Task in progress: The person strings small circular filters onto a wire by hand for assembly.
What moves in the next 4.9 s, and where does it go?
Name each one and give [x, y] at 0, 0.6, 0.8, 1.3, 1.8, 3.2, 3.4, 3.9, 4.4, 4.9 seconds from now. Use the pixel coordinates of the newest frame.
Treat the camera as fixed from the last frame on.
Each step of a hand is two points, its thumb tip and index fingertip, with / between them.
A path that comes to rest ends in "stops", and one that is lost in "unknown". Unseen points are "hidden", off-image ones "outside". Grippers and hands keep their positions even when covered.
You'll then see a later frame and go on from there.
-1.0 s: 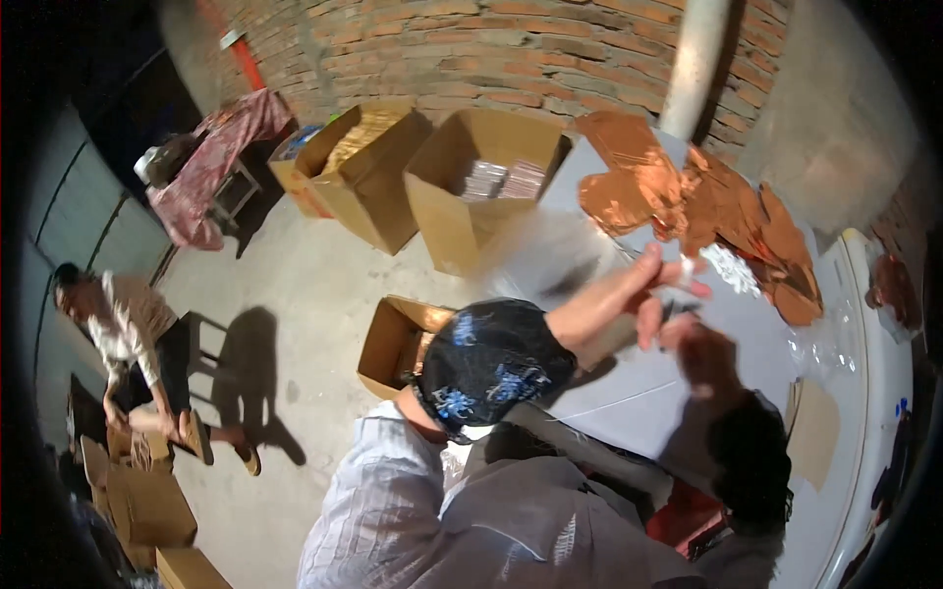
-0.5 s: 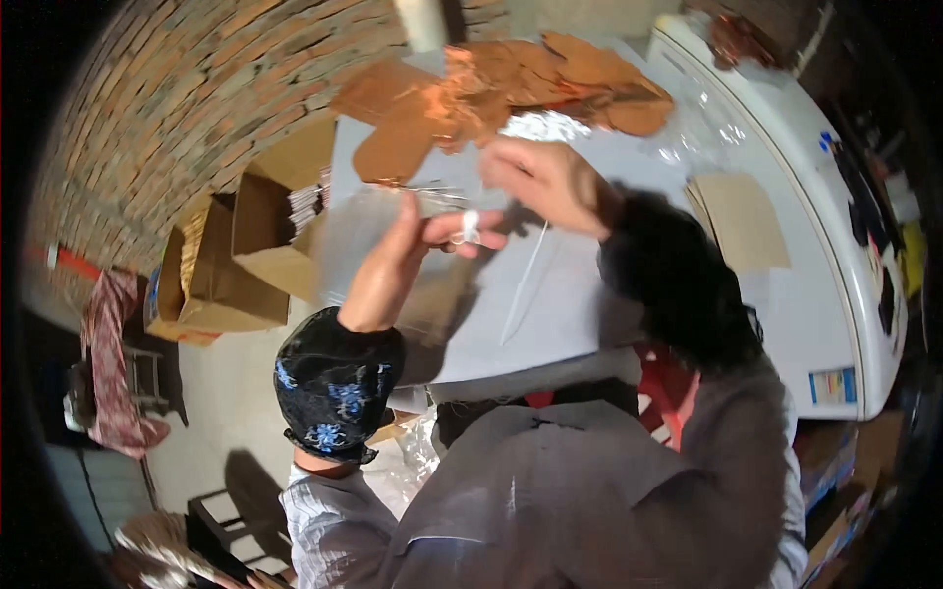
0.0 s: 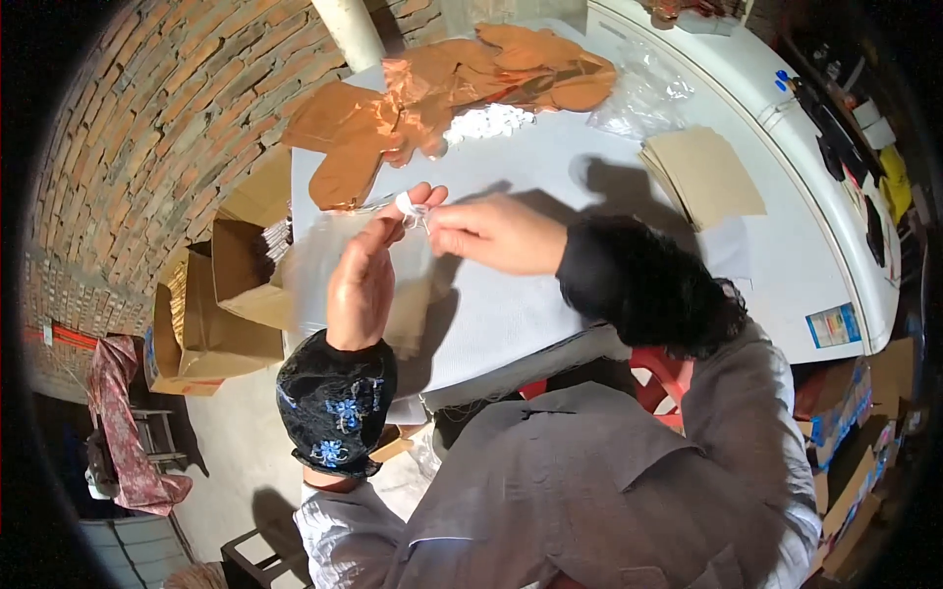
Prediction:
white ribbon coil: [410, 211] [421, 224] [431, 223] [442, 239] [445, 261] [439, 270] [447, 281] [427, 265] [452, 246] [476, 225]
left hand: [372, 219]/[427, 193] [416, 239]/[433, 210] [418, 247]/[435, 220] [444, 275]/[450, 224] [441, 255]/[458, 261] [420, 264]/[420, 260] [425, 262]/[430, 263] [430, 270]/[433, 258] [455, 273]/[457, 249] [481, 231]/[474, 208]
right hand: [436, 242]/[438, 243] [450, 247]/[457, 252] [445, 246]/[449, 238] [461, 244]/[455, 259] [452, 254]/[448, 241] [453, 270]/[436, 260] [462, 272]/[442, 273] [448, 256]/[450, 253] [464, 228]/[450, 229] [492, 221]/[492, 207]

